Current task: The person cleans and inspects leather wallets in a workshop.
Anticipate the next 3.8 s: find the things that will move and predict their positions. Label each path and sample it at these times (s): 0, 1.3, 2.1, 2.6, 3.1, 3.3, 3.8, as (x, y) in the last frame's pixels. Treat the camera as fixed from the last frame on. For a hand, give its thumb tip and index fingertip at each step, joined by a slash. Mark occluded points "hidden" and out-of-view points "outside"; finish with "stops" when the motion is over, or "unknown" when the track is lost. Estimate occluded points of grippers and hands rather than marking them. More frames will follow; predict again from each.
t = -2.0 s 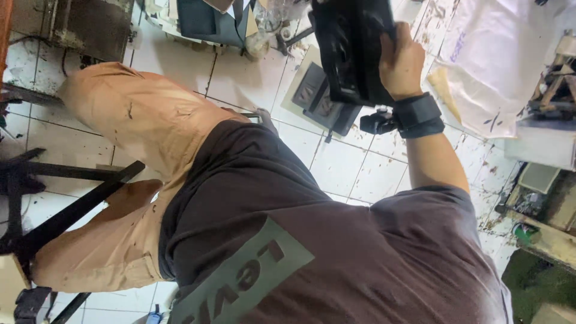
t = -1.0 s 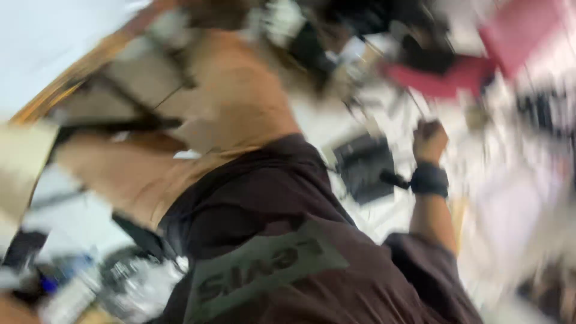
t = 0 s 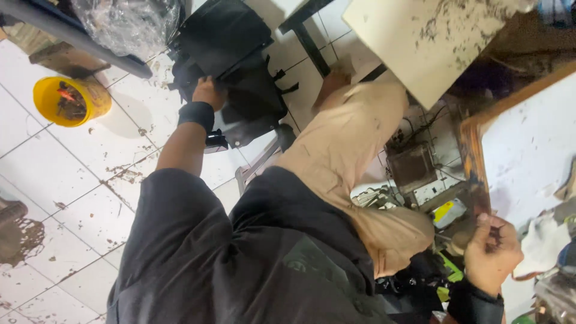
black leather wallet with clear window: (219, 43) (227, 51) (334, 87) outside outside outside outside
left hand: (226, 92)/(217, 81) (218, 83)/(210, 73) unknown
right hand: (485, 222)/(483, 227) (476, 220)/(480, 226) (487, 217)/(505, 206) outside outside outside outside

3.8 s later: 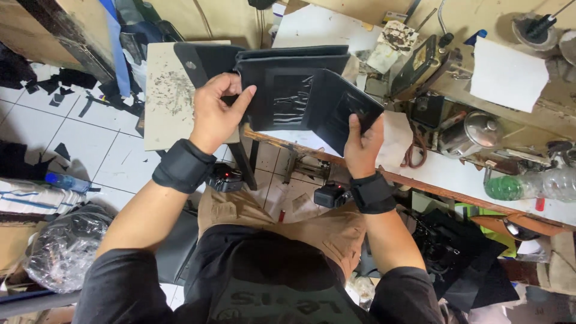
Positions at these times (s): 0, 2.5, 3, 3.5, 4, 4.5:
black leather wallet with clear window: (277, 92) hidden (65, 220) (104, 85) (209, 58) (257, 42)
small red lighter: (282, 216) (282, 216) (254, 208) (268, 138) (354, 119) (379, 103)
right hand: (354, 118)/(362, 105) (261, 200)/(263, 195) (232, 189)/(228, 184) (213, 112)/(222, 80) (311, 64)/(317, 67) (362, 39)/(366, 44)

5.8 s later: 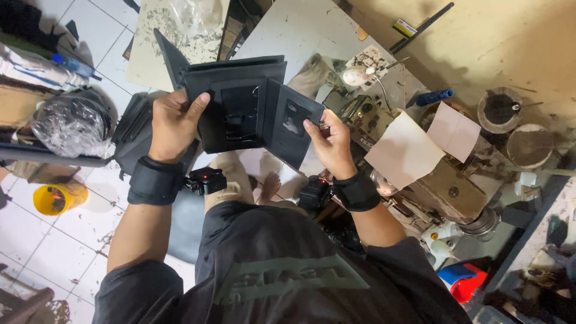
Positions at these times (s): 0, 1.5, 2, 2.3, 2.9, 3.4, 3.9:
black leather wallet with clear window: (239, 103) (240, 102) (219, 62) (215, 56) (197, 59) (205, 67) (211, 75)
small red lighter: (325, 131) (329, 125) (309, 124) (298, 122) (291, 120) (290, 114) (297, 132)
left hand: (208, 97)/(203, 107) (205, 85)/(186, 103) (185, 51)/(190, 50) (181, 44)/(184, 50) (165, 43)/(168, 48) (178, 69)/(176, 80) (180, 95)/(174, 92)
right hand: (306, 123)/(308, 123) (310, 115)/(313, 111) (293, 109)/(300, 106) (281, 105)/(288, 113) (273, 102)/(280, 115) (270, 97)/(274, 103) (280, 116)/(285, 126)

